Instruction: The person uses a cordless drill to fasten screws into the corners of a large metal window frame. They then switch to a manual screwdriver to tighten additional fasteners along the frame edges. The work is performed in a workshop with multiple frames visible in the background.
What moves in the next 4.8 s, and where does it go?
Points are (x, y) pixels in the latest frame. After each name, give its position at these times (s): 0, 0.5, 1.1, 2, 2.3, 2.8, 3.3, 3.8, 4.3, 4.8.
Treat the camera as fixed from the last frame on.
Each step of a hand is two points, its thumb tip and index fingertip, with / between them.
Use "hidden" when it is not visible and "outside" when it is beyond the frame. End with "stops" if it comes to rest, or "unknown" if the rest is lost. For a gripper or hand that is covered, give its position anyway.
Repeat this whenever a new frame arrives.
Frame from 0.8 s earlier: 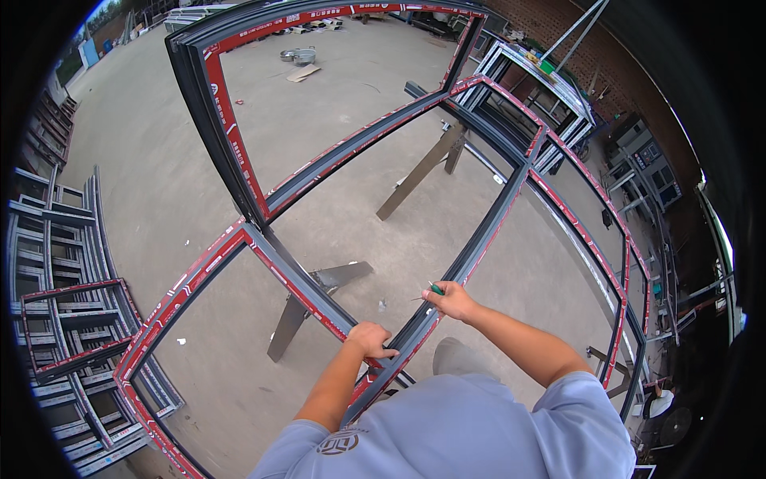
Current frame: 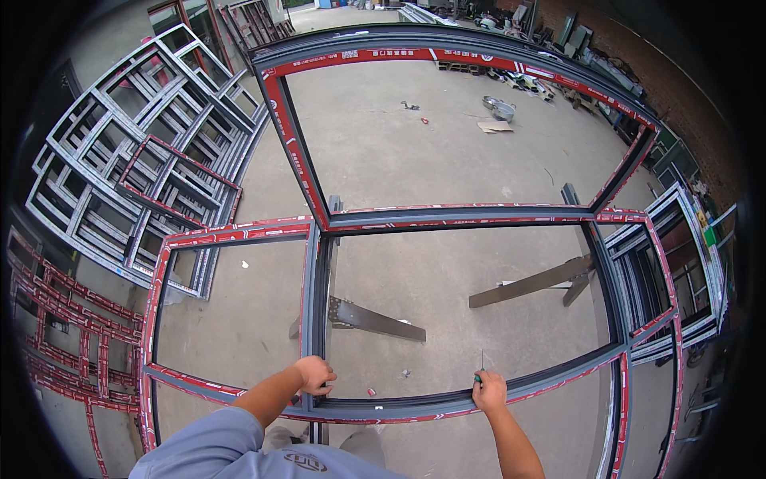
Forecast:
green T-handle hex screwdriver: (480, 375) (485, 385) (476, 399) (459, 423) outside (594, 446) (635, 398) (626, 382) (632, 334) (642, 314)
small silver metal lock fitting: hidden hidden hidden outside outside (548, 472) (606, 415) (600, 389) (618, 364) (631, 351)
left hand: (331, 389)/(324, 380) (336, 395)/(332, 387) (345, 389)/(342, 383) outside outside (545, 478)/(548, 464) (601, 420)/(610, 407) (599, 392)/(604, 385) (622, 361)/(616, 365) (637, 342)/(630, 345)
right hand: (477, 383)/(478, 377) (482, 392)/(483, 386) (488, 383)/(489, 376) (453, 429)/(444, 419) outside (599, 443)/(588, 443) (637, 397)/(632, 398) (629, 378)/(622, 382) (626, 344)/(624, 347) (642, 324)/(632, 328)

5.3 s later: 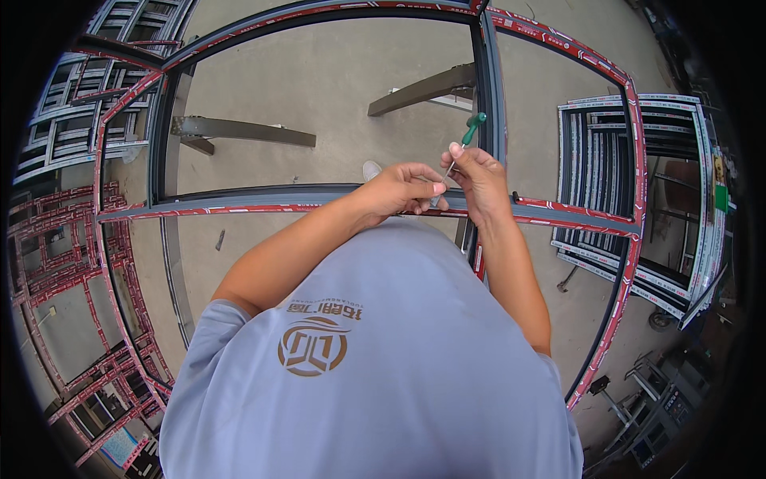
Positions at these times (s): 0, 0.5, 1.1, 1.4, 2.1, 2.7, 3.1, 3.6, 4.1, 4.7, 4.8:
green T-handle hex screwdriver: (467, 139) (475, 141) (479, 146) (464, 154) (456, 186) (459, 189) (462, 194) (452, 187) stops
small silver metal lock fitting: (436, 200) (444, 201) (453, 188) (449, 185) hidden hidden hidden hidden hidden hidden hidden
left hand: (444, 187)/(442, 187) (453, 190)/(454, 191) (456, 186)/(456, 185) (448, 193)/(449, 188) (439, 202)/(440, 200) (441, 216)/(446, 197) stops
right hand: (456, 145)/(453, 155) (467, 151)/(455, 157) (467, 154)/(459, 159) (453, 164)/(453, 169) (446, 190)/(448, 189) stops

